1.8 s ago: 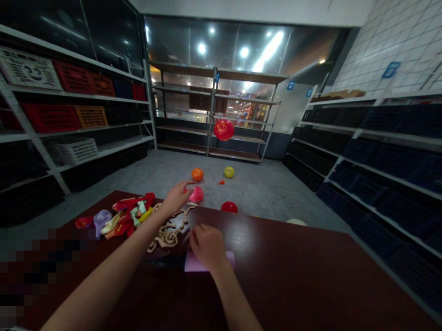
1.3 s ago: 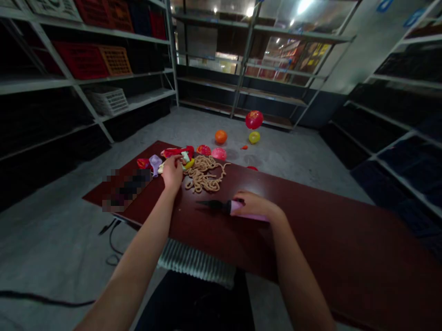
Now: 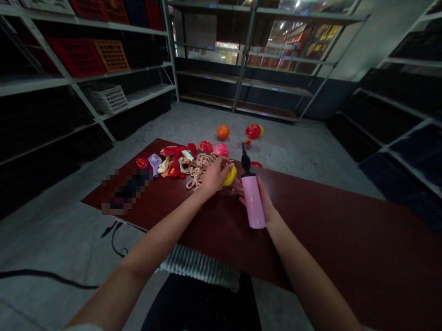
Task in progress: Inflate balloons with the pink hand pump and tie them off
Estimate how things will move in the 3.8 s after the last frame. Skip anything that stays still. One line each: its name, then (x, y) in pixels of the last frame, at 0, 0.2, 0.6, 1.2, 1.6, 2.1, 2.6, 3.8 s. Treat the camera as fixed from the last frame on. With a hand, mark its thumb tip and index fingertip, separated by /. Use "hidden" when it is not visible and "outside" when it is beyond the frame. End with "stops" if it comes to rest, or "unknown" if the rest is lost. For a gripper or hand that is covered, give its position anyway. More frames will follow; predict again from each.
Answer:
pink hand pump: (252, 195) (255, 196) (274, 191) (271, 195) (255, 208) (252, 210) (252, 210) (255, 208)
yellow balloon with cartoon print: (230, 176) (240, 180) (253, 178) (238, 163) (206, 153) (209, 155) (212, 157) (223, 160)
left hand: (230, 165)/(230, 164) (242, 170)/(242, 167) (244, 187)/(245, 183) (224, 157)/(229, 156) (209, 151)/(214, 148) (214, 152)/(220, 151) (223, 154)/(225, 156) (232, 158)/(238, 164)
right hand: (255, 175)/(240, 180) (260, 176)/(243, 181) (284, 172)/(266, 175) (274, 173)/(257, 179) (251, 183)/(235, 195) (246, 186)/(230, 200) (246, 185)/(231, 199) (250, 183)/(233, 197)

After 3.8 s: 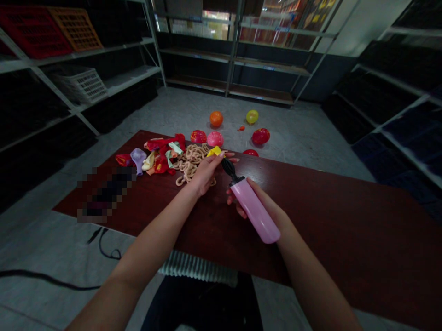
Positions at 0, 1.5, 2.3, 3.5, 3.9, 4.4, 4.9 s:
pink hand pump: (251, 204) (246, 197) (234, 194) (242, 182) (231, 185) (227, 182) (233, 179)
yellow balloon with cartoon print: (215, 152) (159, 156) (176, 146) (131, 150) (158, 152) (157, 151) (137, 152)
left hand: (225, 149)/(231, 156) (171, 134)/(174, 155) (204, 152)/(204, 168) (168, 143)/(170, 159) (190, 148)/(192, 166) (189, 146)/(192, 163) (169, 141)/(173, 158)
right hand: (245, 177)/(227, 193) (245, 212)/(237, 190) (230, 204)/(225, 184) (241, 186)/(246, 175) (232, 192)/(236, 179) (225, 190)/(231, 174) (234, 186)/(240, 170)

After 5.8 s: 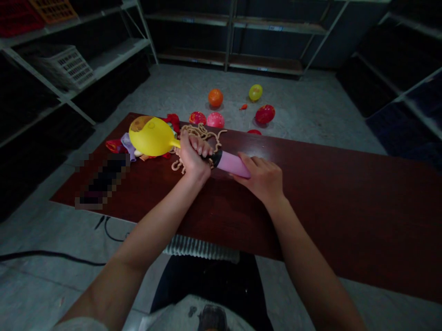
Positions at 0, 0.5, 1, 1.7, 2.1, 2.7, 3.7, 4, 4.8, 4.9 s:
pink hand pump: (231, 164) (227, 162) (245, 157) (243, 158) (231, 164) (234, 159) (242, 160) (244, 159) (242, 155) (245, 156)
yellow balloon with cartoon print: (151, 136) (141, 136) (117, 140) (129, 140) (141, 135) (119, 134) (128, 132) (160, 97) (133, 113) (132, 117)
left hand: (185, 130)/(191, 147) (177, 127)/(184, 144) (154, 125)/(159, 139) (163, 127)/(170, 143) (182, 129)/(192, 149) (163, 124)/(170, 142) (172, 124)/(180, 142) (207, 107)/(214, 136) (174, 110)/(184, 133) (171, 110)/(181, 132)
right hand: (233, 172)/(240, 155) (226, 170)/(235, 152) (246, 163)/(255, 147) (247, 165)/(254, 149) (230, 173)/(240, 157) (235, 167)/(243, 148) (244, 167)/(253, 152) (241, 168)/(251, 157) (241, 164)/(253, 153) (244, 163)/(256, 152)

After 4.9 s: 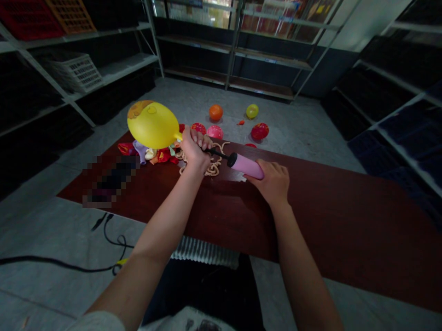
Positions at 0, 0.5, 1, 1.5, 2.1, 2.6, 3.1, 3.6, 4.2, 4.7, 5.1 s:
pink hand pump: (246, 165) (257, 163) (248, 164) (239, 164) (255, 162) (258, 163) (240, 164) (236, 164) (257, 163) (249, 165) (236, 166)
yellow balloon with cartoon print: (153, 124) (130, 132) (152, 135) (158, 133) (143, 133) (134, 133) (156, 137) (153, 135) (127, 135) (123, 128) (158, 139)
left hand: (186, 121)/(193, 141) (167, 121)/(175, 138) (185, 122)/(195, 144) (196, 126)/(204, 147) (179, 124)/(186, 141) (166, 122)/(175, 139) (193, 131)/(203, 148) (190, 129)/(197, 147) (166, 123)/(173, 140) (171, 123)/(183, 142) (196, 133)/(203, 150)
right hand: (245, 172)/(255, 163) (259, 169)/(269, 157) (249, 172)/(259, 159) (237, 172)/(248, 158) (258, 169)/(268, 155) (260, 168)/(268, 156) (242, 171)/(250, 158) (239, 172)/(248, 158) (260, 169)/(270, 156) (250, 171)/(260, 156) (236, 174)/(245, 160)

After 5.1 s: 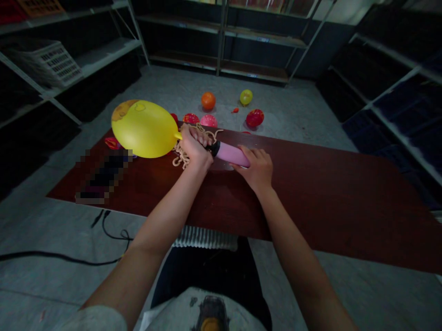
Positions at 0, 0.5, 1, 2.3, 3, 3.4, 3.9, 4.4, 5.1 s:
pink hand pump: (230, 154) (230, 151) (253, 147) (231, 153) (247, 150) (240, 155) (234, 157) (238, 153) (252, 150)
yellow balloon with cartoon print: (144, 129) (138, 128) (105, 124) (138, 131) (103, 125) (116, 116) (131, 125) (124, 131) (111, 132)
left hand: (186, 121)/(194, 138) (178, 119)/(185, 135) (151, 114)/(156, 129) (180, 120)/(187, 137) (143, 116)/(151, 131) (156, 112)/(170, 133) (184, 123)/(194, 142) (173, 121)/(182, 137) (153, 118)/(162, 134)
right hand: (230, 161)/(239, 146) (232, 161)/(241, 143) (256, 155)/(267, 137) (232, 163)/(241, 145) (249, 160)/(260, 140) (240, 164)/(249, 146) (232, 165)/(238, 149) (240, 162)/(248, 144) (253, 159)/(264, 140)

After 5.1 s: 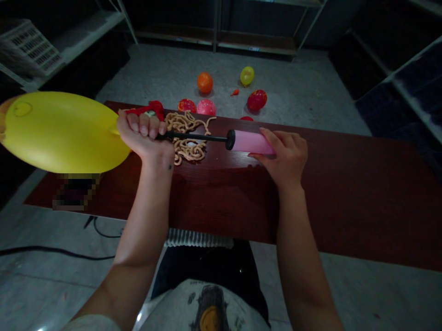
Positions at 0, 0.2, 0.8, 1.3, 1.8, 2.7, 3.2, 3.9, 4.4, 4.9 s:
pink hand pump: (248, 142) (245, 144) (225, 147) (233, 144) (243, 142) (224, 146) (225, 143) (245, 140) (224, 146) (226, 145)
yellow balloon with cartoon print: (66, 131) (66, 129) (99, 125) (90, 128) (72, 132) (96, 126) (79, 126) (77, 130) (94, 128) (90, 130)
left hand: (123, 110)/(135, 129) (124, 105)/(146, 130) (164, 116)/(175, 136) (148, 110)/(164, 131) (108, 110)/(138, 130) (148, 113)/(172, 134) (135, 110)/(162, 130) (134, 111)/(143, 129) (148, 113)/(175, 131) (145, 115)/(167, 133)
right hand: (249, 151)/(261, 129) (244, 155)/(256, 132) (226, 156)/(234, 137) (236, 153)/(245, 132) (246, 153)/(259, 128) (225, 157)/(235, 136) (228, 155)/(239, 130) (249, 149)/(260, 127) (224, 157)/(234, 134) (228, 158)/(238, 133)

